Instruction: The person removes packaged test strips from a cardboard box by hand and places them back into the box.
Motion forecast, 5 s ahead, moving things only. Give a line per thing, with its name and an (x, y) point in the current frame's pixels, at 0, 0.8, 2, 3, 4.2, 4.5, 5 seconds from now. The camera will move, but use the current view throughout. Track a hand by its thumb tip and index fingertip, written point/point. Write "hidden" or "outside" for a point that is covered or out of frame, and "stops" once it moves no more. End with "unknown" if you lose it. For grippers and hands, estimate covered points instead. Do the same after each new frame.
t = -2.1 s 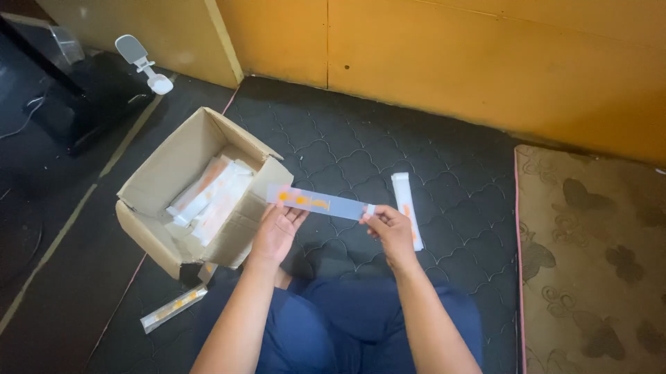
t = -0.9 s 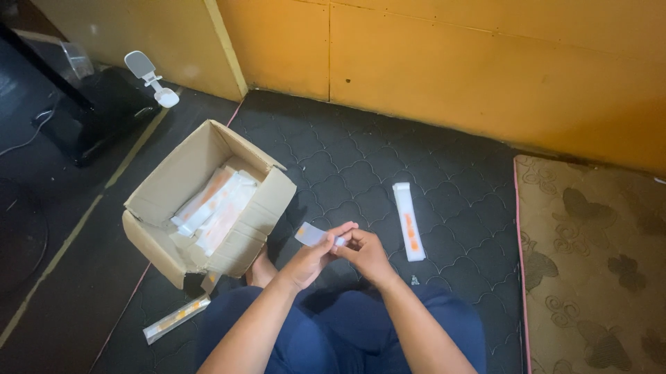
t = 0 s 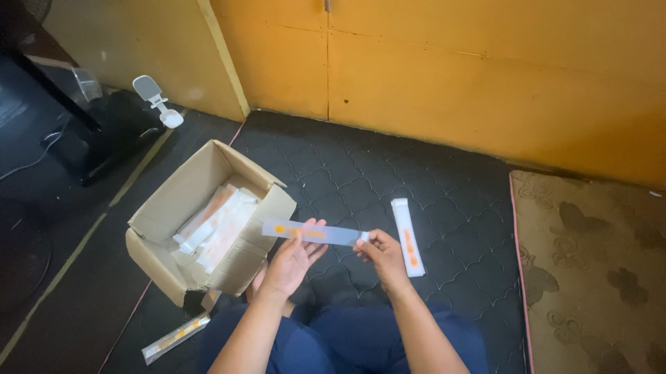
translucent strip packet with orange print: (315, 234) (338, 235) (360, 251) (367, 258) (348, 243) (334, 237) (329, 229)
left hand: (299, 231)/(314, 218) (290, 232)/(298, 219) (312, 243)/(313, 245) (330, 255)/(330, 254) (304, 238)/(304, 235) (287, 234)/(287, 231) (285, 232)/(281, 227)
right hand: (357, 243)/(359, 242) (369, 238)/(362, 232) (340, 249)/(336, 238) (333, 255)/(330, 246) (352, 242)/(346, 235) (357, 240)/(352, 231) (370, 235)/(368, 228)

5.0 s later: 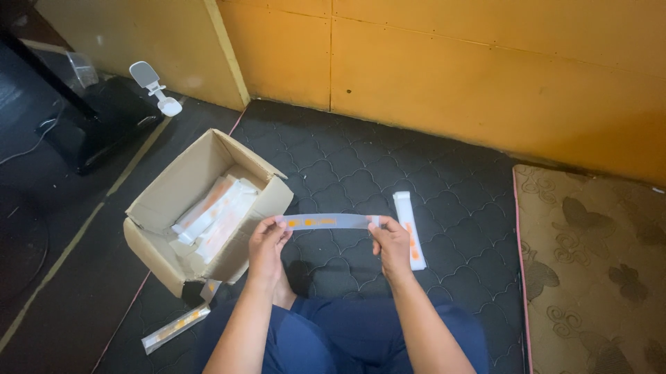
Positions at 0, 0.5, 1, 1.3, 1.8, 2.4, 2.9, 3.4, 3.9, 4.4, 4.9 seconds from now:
translucent strip packet with orange print: (330, 220) (328, 222) (332, 224) (337, 225) (331, 226) (323, 228) (303, 235) (311, 239) (312, 241) stops
left hand: (285, 223)/(281, 218) (286, 224)/(281, 218) (281, 228)/(280, 224) (293, 228)/(284, 220) (289, 226)/(278, 216) (283, 226)/(286, 205) (301, 231)/(302, 206) (324, 239)/(327, 220) (339, 245)/(339, 228) (333, 238)/(336, 226) (328, 234)/(333, 225)
right hand: (371, 227)/(369, 220) (377, 224)/(372, 220) (370, 225)/(373, 218) (372, 226)/(385, 203) (369, 227)/(374, 216) (366, 227)/(370, 223) (348, 241)/(349, 232) (343, 244)/(346, 236) (333, 252)/(336, 243) (339, 247)/(343, 236) (354, 242)/(356, 231)

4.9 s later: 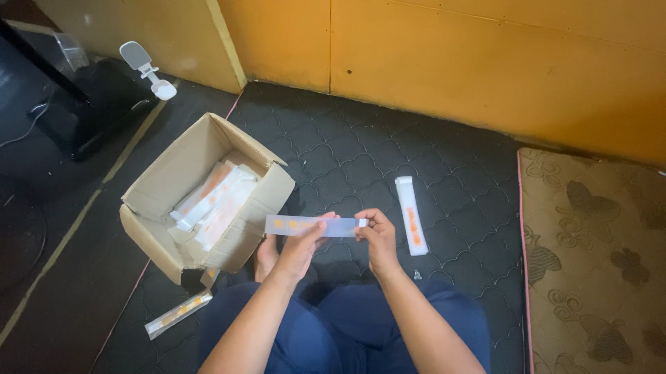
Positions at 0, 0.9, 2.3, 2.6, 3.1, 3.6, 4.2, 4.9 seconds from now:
translucent strip packet with orange print: (316, 226) (340, 215) (370, 240) (368, 240) (358, 228) (348, 223) (333, 222) (330, 228)
left hand: (328, 221)/(332, 212) (292, 210)/(292, 200) (330, 230)/(328, 221) (330, 232)/(328, 223) (319, 225)/(316, 218) (307, 225)/(302, 218) (293, 227)/(288, 222) (289, 228)/(285, 222)
right hand: (354, 229)/(356, 218) (383, 217)/(383, 205) (328, 237)/(326, 226) (330, 235)/(328, 228) (345, 227)/(339, 218) (354, 223)/(351, 218) (367, 223)/(367, 218) (361, 234)/(367, 229)

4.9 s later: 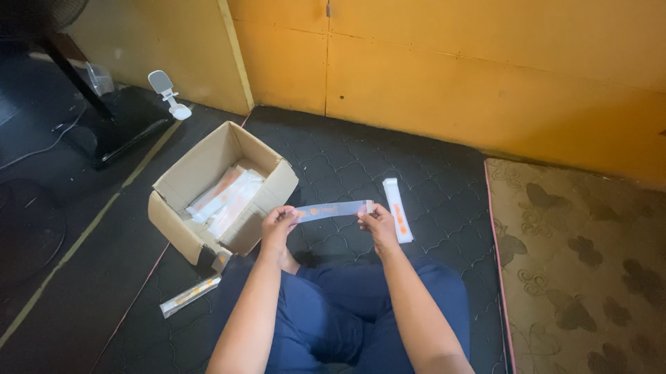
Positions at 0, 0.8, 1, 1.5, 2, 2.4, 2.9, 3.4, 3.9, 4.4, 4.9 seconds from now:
translucent strip packet with orange print: (332, 210) (331, 211) (331, 211) (335, 208) (346, 202) (370, 197) (395, 199) (389, 203) stops
left hand: (297, 211)/(293, 207) (295, 212)/(291, 208) (295, 211)/(290, 208) (300, 213)/(296, 211) (317, 228)/(316, 222) (353, 233)/(352, 227) (388, 233)/(388, 229) stops
right hand: (358, 214)/(362, 210) (357, 216)/(362, 211) (357, 216)/(362, 210) (361, 207)/(367, 201) (370, 188)/(377, 179) (385, 176)/(391, 166) (405, 177)/(406, 171) (394, 185)/(393, 179) (396, 187)/(394, 182) (394, 186)/(392, 181) (391, 188)/(392, 183)

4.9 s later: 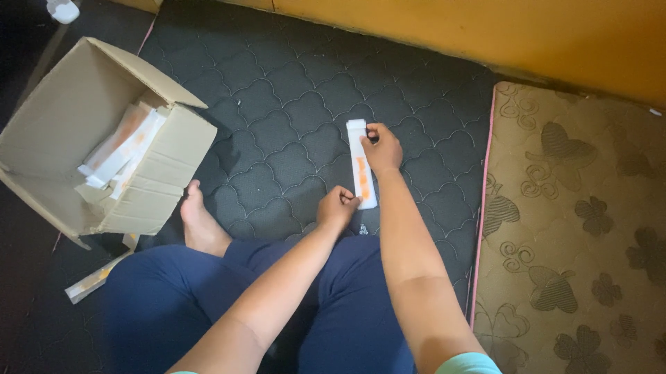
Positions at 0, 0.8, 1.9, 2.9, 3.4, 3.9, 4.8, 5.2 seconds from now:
translucent strip packet with orange print: hidden hidden hidden (150, 167) (150, 167) (153, 165) (146, 163) (134, 148)
left hand: (359, 201)/(352, 199) (363, 203)/(353, 202) (100, 197)/(93, 191) (166, 191)/(165, 190) (167, 191)/(165, 195) (164, 191)/(154, 183) (150, 197)/(156, 184) (132, 182)/(140, 172)
right hand: (364, 138)/(367, 129) (361, 145)/(370, 133) (233, 204)/(223, 168) (168, 149)/(166, 137) (161, 153)/(156, 140) (157, 152)/(151, 137) (134, 138)/(128, 124) (136, 130)/(133, 117)

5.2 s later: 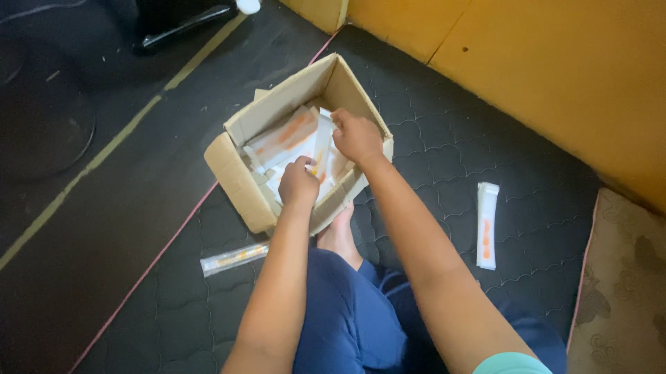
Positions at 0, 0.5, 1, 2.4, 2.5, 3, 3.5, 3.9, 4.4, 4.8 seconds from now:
translucent strip packet with orange print: (323, 144) (327, 118) (410, 242) (450, 223) (452, 225) (448, 219) (454, 221) (454, 218) stops
left hand: (306, 172)/(313, 165) (308, 158)/(315, 149) (385, 211)/(389, 204) (438, 234)/(444, 224) (438, 236)/(444, 226) (432, 231)/(437, 222) (436, 231)/(438, 220) (432, 226)/(433, 215) stops
right hand: (337, 131)/(334, 119) (348, 107)/(354, 83) (456, 197)/(428, 173) (471, 198)/(459, 197) (475, 199)/(465, 195) (478, 203)/(476, 200) (482, 205)/(481, 203) (489, 205)/(488, 202) stops

